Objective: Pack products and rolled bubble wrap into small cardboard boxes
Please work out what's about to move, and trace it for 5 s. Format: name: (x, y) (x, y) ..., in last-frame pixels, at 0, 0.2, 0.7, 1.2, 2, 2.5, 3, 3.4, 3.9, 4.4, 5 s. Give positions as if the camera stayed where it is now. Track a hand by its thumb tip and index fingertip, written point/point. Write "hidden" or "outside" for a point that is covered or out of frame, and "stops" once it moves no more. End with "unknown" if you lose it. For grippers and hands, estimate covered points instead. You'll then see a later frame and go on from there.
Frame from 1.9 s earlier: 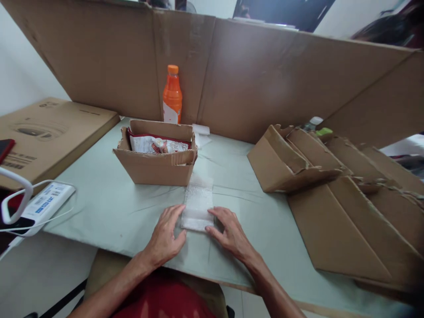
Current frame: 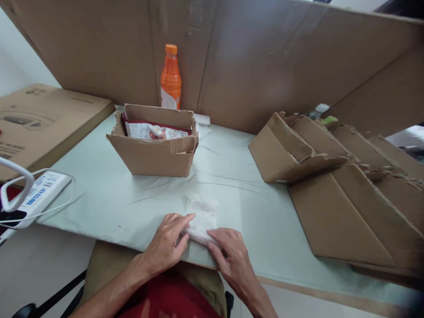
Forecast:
open cardboard box with snack bags: (156, 144) (156, 144) (156, 144) (156, 144) (156, 144) (162, 141) (164, 145) (207, 159) (200, 189) (215, 190) (336, 242)
bubble wrap piece: (201, 221) (202, 222) (199, 226) (191, 226) (234, 143) (215, 170) (202, 189) stops
left hand: (186, 231)/(196, 216) (187, 221)/(194, 209) (185, 223)/(195, 213) (181, 227)/(177, 201) (123, 145)/(122, 119) (123, 154)/(125, 136) (130, 163)/(122, 151) (168, 174)/(166, 157) (167, 199)/(162, 191) (185, 197)/(177, 186) (252, 203)/(260, 193)
right hand: (213, 240)/(208, 233) (212, 242)/(208, 229) (207, 236)/(204, 224) (202, 235)/(198, 224) (230, 146)/(233, 144) (164, 143)/(161, 147) (196, 166)/(197, 152) (225, 188)/(229, 182) (228, 232)/(248, 186) (240, 232)/(266, 192) (319, 265)/(398, 294)

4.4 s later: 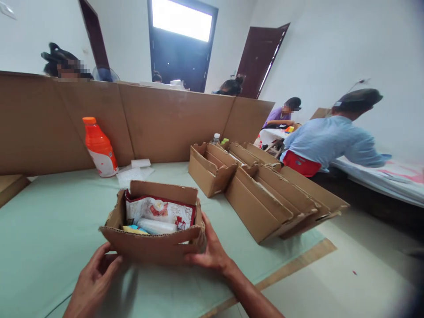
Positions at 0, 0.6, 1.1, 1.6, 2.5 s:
open cardboard box with snack bags: (158, 228) (249, 224) (249, 221) (248, 222) (245, 218)
left hand: (124, 253)/(120, 243) (188, 224)/(192, 212) (220, 173)/(221, 169) (210, 169)/(207, 173) (226, 233)/(217, 208)
right hand: (186, 260)/(197, 209) (247, 250)/(285, 242) (244, 251)/(281, 246) (243, 249)/(280, 243) (275, 252)/(276, 239)

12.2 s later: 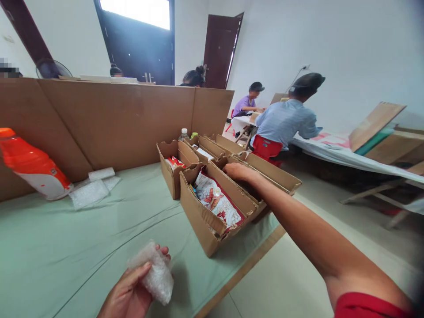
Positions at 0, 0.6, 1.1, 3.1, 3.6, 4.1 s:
bubble wrap piece: (154, 272) (151, 261) (135, 269) (106, 249) (100, 238) (75, 185)
bubble wrap piece: hidden (226, 169) (133, 252) (112, 236) (103, 226) (81, 181)
bubble wrap piece: hidden hidden hidden (142, 214) (123, 212) (93, 170)
left hand: (151, 258)/(155, 245) (166, 256)/(161, 246) (137, 259)/(120, 227) (108, 237)/(106, 227) (99, 227)/(96, 220) (75, 192)/(55, 191)
right hand: (221, 179)/(223, 176) (235, 166)/(221, 157) (251, 161)/(245, 159) (223, 147)/(225, 144) unknown

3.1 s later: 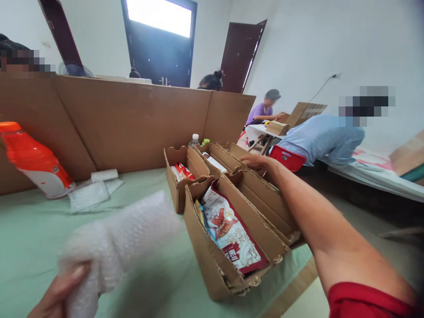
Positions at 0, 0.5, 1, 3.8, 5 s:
bubble wrap piece: (86, 274) (82, 258) (72, 187) hidden hidden
bubble wrap piece: (96, 256) (88, 241) (78, 182) hidden hidden
bubble wrap piece: (136, 230) (115, 225) (93, 172) hidden hidden
bubble wrap piece: (216, 164) (216, 164) hidden hidden (120, 184)
left hand: (89, 261)/(93, 242) (83, 243)/(82, 233) (70, 194)/(51, 191) (56, 215)/(49, 207) (66, 215)/(65, 206)

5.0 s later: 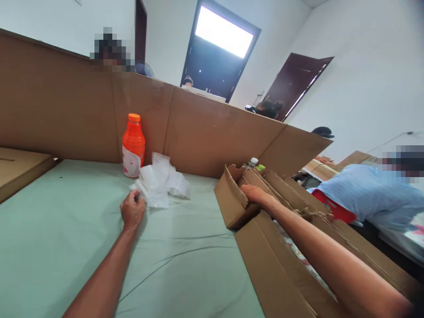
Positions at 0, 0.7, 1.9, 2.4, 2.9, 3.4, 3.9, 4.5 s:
open cardboard box with snack bags: (285, 269) (285, 269) (285, 269) (285, 269) (285, 269) (285, 269) (282, 279) outside
bubble wrap piece: hidden (183, 153) (162, 170) stops
left hand: (140, 198)/(139, 190) (140, 198)/(138, 187) (136, 192)/(136, 186) (136, 195)/(124, 187) (156, 241)/(155, 228) outside outside outside
right hand: (235, 198)/(236, 195) (190, 158)/(191, 161) (149, 205)/(146, 191) (153, 269)/(157, 245) (157, 309)/(160, 273) outside (282, 293)/(279, 289) outside

